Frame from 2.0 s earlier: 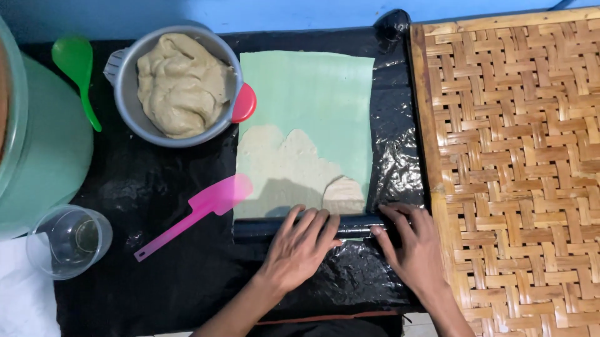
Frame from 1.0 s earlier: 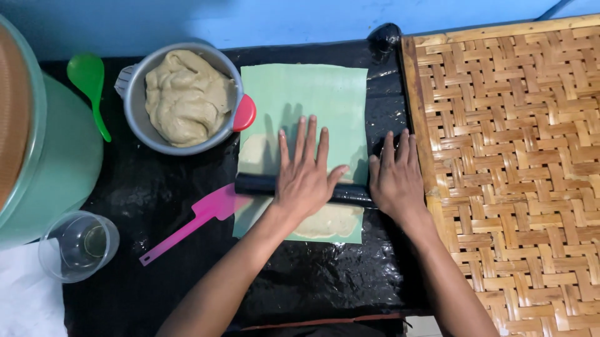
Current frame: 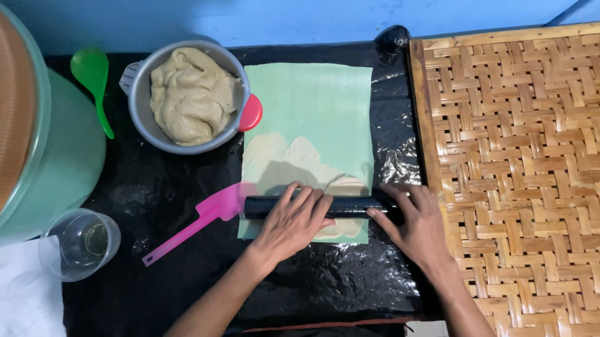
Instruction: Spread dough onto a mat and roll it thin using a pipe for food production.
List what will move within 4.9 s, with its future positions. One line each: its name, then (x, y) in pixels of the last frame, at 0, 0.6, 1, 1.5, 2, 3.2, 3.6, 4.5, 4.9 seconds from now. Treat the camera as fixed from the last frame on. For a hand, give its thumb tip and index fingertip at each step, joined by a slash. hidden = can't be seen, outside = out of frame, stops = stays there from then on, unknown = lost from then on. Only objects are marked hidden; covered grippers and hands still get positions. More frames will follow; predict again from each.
black rolling pipe: (337, 207) (334, 190) (339, 173) (338, 180) (338, 190) (334, 190) (332, 174) (336, 218) (335, 197)
light green mat: (307, 153) (307, 153) (307, 153) (311, 155) (312, 180) (306, 178) stops
flattened sheet of dough: (302, 190) (302, 192) (305, 190) (308, 192) (309, 217) (305, 217) stops
left hand: (332, 222)/(325, 197) (342, 187)/(321, 152) (343, 143)/(317, 112) (330, 201)/(330, 171) (326, 206)/(334, 177) (339, 166)/(314, 129) (337, 149)/(321, 127) (324, 233)/(325, 205) (342, 194)/(324, 155)
right hand: (371, 213)/(384, 186) (370, 179)/(379, 146) (369, 139)/(385, 109) (366, 91)/(368, 60) (370, 119)/(369, 81) (368, 175)/(378, 142) (383, 129)/(402, 108) (362, 232)/(379, 207) (370, 192)/(384, 163)

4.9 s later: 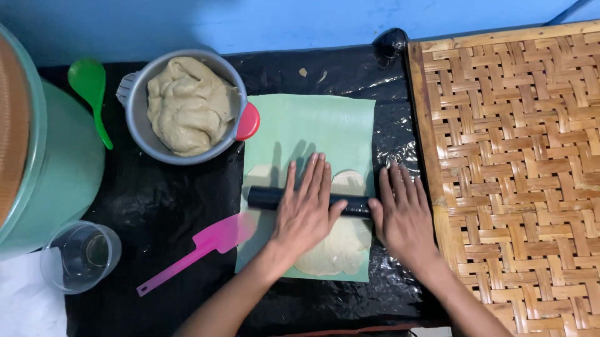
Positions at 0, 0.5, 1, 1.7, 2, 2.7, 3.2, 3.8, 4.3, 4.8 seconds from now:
black rolling pipe: (337, 204) (339, 212) (338, 199) (342, 163) (343, 166) (340, 214) (335, 187) (336, 147) (338, 143) (338, 157)
light green mat: (307, 184) (307, 184) (307, 184) (307, 184) (313, 185) (308, 197) stops
left hand: (344, 202)/(325, 162) (333, 229)/(323, 194) (342, 198)/(321, 162) (348, 125)/(330, 100) (340, 184)/(345, 155) (326, 226)/(331, 202) (344, 179)/(327, 143) (350, 118)/(339, 98) (336, 161)/(336, 126) (205, 255)/(190, 235)
right hand: (373, 199)/(387, 169) (370, 221)/(392, 185) (379, 198)/(390, 170) (385, 126)/(403, 107) (380, 107)/(379, 85) (382, 199)/(385, 176) (374, 188)/(389, 155) (390, 109)/(394, 97) (370, 110)/(382, 94) (360, 147)/(372, 120)

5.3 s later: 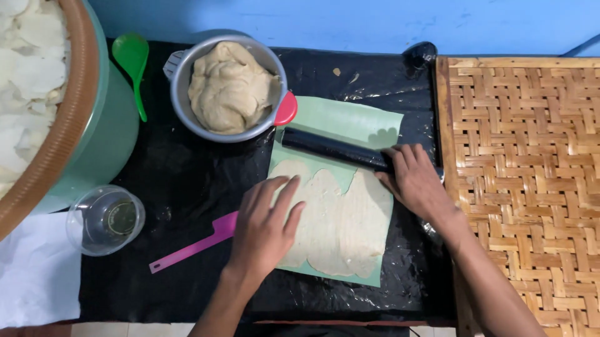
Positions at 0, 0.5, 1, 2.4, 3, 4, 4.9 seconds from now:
black rolling pipe: (362, 156) (365, 169) (370, 255) (364, 245) (366, 205) (365, 192) (367, 188)
left hand: (302, 206)/(296, 177) (322, 170)/(348, 149) (343, 266)/(346, 239) (346, 254)/(332, 220) (364, 175)/(339, 139) (370, 170)/(354, 135) (371, 196)/(360, 157)
right hand: (377, 174)/(387, 149) (381, 190)/(390, 160) (395, 267)/(393, 235) (378, 255)/(390, 223) (387, 174)/(400, 145) (409, 180)/(419, 152) (397, 196)/(411, 170)

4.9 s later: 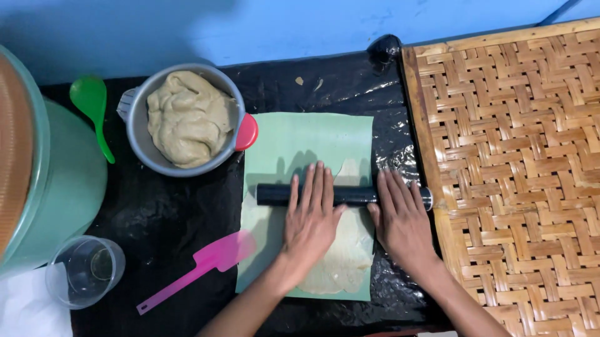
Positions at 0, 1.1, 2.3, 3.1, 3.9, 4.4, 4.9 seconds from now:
black rolling pipe: (344, 197) (335, 156) (351, 172) (351, 172) (351, 172) (347, 158) (348, 145)
pink spatula: (200, 269) (182, 258) (182, 146) (181, 147) (189, 152) (267, 225) (281, 218)
small scoop of dough: hidden hidden hidden (241, 124) (244, 118) (319, 192) (329, 187)
left hand: (345, 207)/(327, 170) (184, 268)/(181, 248) (196, 142)/(198, 146) (209, 139)/(199, 146) (205, 140)/(206, 154) (270, 226)/(268, 224) (281, 230)/(297, 195)
right hand: (371, 203)/(382, 174) (327, 140)/(338, 109) (252, 130)/(258, 109) (257, 130)/(263, 109) (291, 155)/(291, 127) (354, 178)/(356, 134) (356, 152)/(361, 121)

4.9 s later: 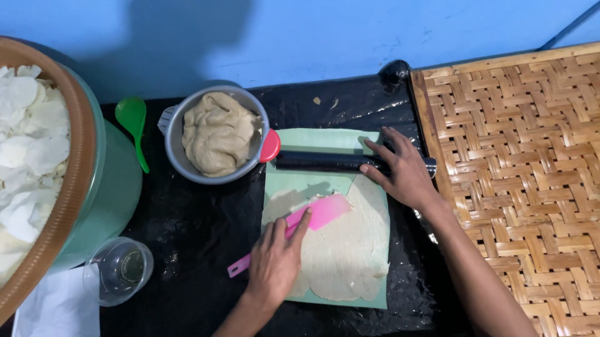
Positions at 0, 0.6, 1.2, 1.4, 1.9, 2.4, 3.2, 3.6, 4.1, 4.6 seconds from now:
pink spatula: (291, 230) (296, 232) (280, 232) (306, 238) (293, 235) (285, 238) (268, 240) (256, 244) (276, 243) (263, 243)
small scoop of dough: (337, 202) (330, 199) (332, 204) (324, 200) (324, 199) (327, 203) (323, 207) (321, 206) (319, 200) (322, 209)
left hand: (291, 242)/(307, 209) (302, 245)/(313, 210) (287, 240)/(304, 211) (308, 251)/(327, 217) (300, 247)/(311, 213) (290, 255)/(305, 215) (276, 248)/(286, 213) (265, 254)/(282, 216) (283, 253)/(294, 223) (272, 250)/(286, 212)

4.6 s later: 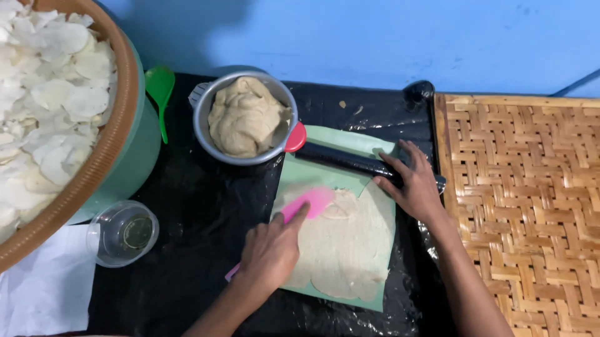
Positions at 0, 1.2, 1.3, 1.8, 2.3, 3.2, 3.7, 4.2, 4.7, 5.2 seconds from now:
black rolling pipe: (369, 167) (368, 164) (367, 165) (375, 164) (384, 175) (383, 207) (334, 232) (337, 221) (335, 217) (338, 215)
pink spatula: (281, 227) (294, 246) (292, 248) (295, 240) (299, 252) (223, 234) (215, 224) stops
left hand: (288, 236)/(306, 202) (299, 262)/(314, 221) (295, 260)/(312, 221) (299, 254)/(309, 218) (301, 261)/(315, 222) (234, 232)/(223, 220) (303, 243)/(303, 217) (324, 227)/(316, 194) (332, 215)/(320, 180) (341, 216)/(326, 181)
right hand: (375, 180)/(383, 152) (372, 180)/(382, 153) (372, 181)/(383, 155) (372, 182)/(386, 156) (385, 193)/(402, 169) (385, 224)/(400, 197) (343, 249)/(347, 219) (355, 231)/(365, 202) (354, 217)/(366, 183) (357, 211)/(368, 179)

